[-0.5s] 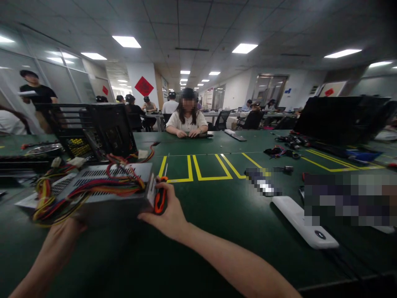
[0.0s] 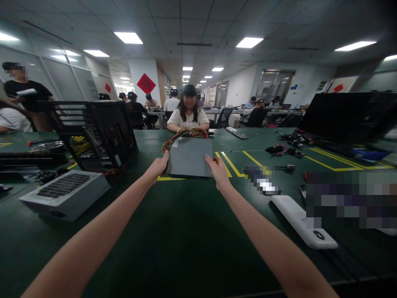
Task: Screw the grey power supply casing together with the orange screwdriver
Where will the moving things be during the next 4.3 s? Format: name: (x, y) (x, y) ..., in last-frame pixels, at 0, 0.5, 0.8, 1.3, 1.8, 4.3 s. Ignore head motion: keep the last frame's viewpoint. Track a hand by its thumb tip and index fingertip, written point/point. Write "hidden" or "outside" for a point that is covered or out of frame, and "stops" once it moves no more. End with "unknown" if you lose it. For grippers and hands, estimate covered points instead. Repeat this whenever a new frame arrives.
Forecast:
orange and black screwdriver: (196, 184) (221, 178) (230, 185) (234, 192) (230, 192) (219, 189)
grey power supply with coloured cables: (189, 157) (197, 178) stops
grey power supply with large top grille: (67, 194) (67, 194) (67, 194) (67, 194) (67, 194) (86, 187)
left hand: (167, 150)/(164, 165) (177, 176)/(178, 183) (103, 216)/(105, 219) (115, 249)/(118, 245) (124, 207)/(124, 222) (95, 190)/(81, 192)
right hand: (207, 159)/(208, 160) (214, 176)/(215, 175) (221, 184)/(221, 180) (224, 191)/(226, 185) (222, 194)/(223, 188) (218, 183)/(215, 181)

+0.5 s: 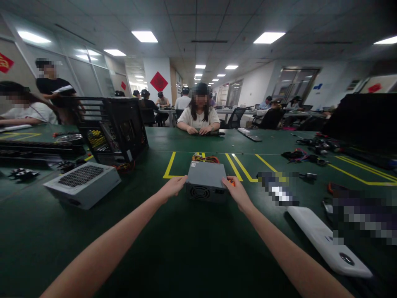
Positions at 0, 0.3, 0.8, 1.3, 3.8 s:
orange and black screwdriver: (232, 181) (242, 191) (246, 198) (242, 198) (229, 193)
grey power supply with large top grille: (84, 184) (84, 184) (84, 184) (84, 184) (100, 180)
left hand: (187, 176)/(187, 184) (114, 210)/(115, 212) (123, 243)/(126, 239) (133, 203)/(132, 218) (107, 183)/(95, 184)
right hand: (224, 179)/(225, 178) (232, 189)/(232, 184) (235, 196)/(237, 190) (233, 199)/(234, 193) (228, 187)/(226, 184)

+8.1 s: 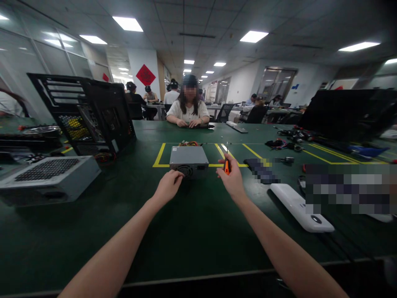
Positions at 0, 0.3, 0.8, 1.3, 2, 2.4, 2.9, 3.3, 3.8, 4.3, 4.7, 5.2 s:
orange and black screwdriver: (227, 165) (225, 170) (227, 169) (222, 174) (222, 178) (216, 186) (210, 193) stops
left hand: (181, 176)/(184, 176) (183, 184)/(185, 185) (186, 189)/(186, 189) (194, 190)/(194, 182) (193, 189)/(196, 181) (192, 187)/(196, 181) (188, 182)/(188, 175) (189, 184)/(191, 179) (189, 185)/(192, 179) (189, 184)/(192, 180) (193, 180)/(196, 175) (195, 174)/(199, 170)
right hand: (217, 168)/(223, 155) (219, 169)/(216, 159) (216, 168)/(214, 162) (211, 174)/(213, 176) (211, 178)/(213, 179) (205, 186)/(206, 185) (203, 190)/(202, 185) stops

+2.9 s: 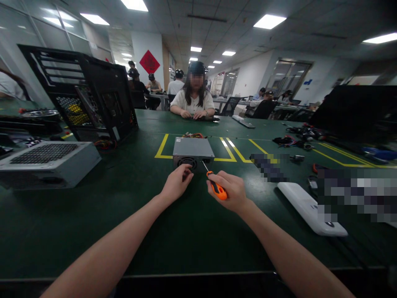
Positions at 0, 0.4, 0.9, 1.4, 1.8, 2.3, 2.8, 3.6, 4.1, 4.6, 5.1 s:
orange and black screwdriver: (217, 189) (214, 188) (213, 189) (212, 190) (213, 190) (214, 189) (213, 189) (209, 187) (205, 191) (203, 188) (207, 182)
left hand: (192, 175)/(192, 168) (193, 177)/(196, 172) (194, 178)/(196, 173) (194, 178)/(197, 173) (197, 173)/(201, 168) (200, 167)/(204, 164) (199, 168)/(202, 164) (191, 159)/(193, 155) (188, 158)/(189, 156) stops
right hand: (210, 184)/(208, 180) (208, 186)/(206, 181) (208, 186)/(205, 182) (208, 187)/(205, 182) (208, 187)/(205, 183) (209, 186)/(205, 182) (207, 185)/(205, 180) (202, 192)/(200, 186) (197, 205)/(201, 188) (196, 205)/(202, 188) (199, 193)/(199, 185)

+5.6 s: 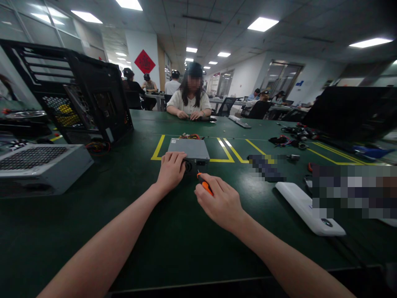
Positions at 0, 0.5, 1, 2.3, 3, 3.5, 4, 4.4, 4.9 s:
orange and black screwdriver: (205, 185) (204, 186) (203, 185) (204, 199) stops
right hand: (199, 195)/(195, 188) (200, 195)/(196, 185) (202, 196)/(196, 187) (204, 183)/(197, 186) stops

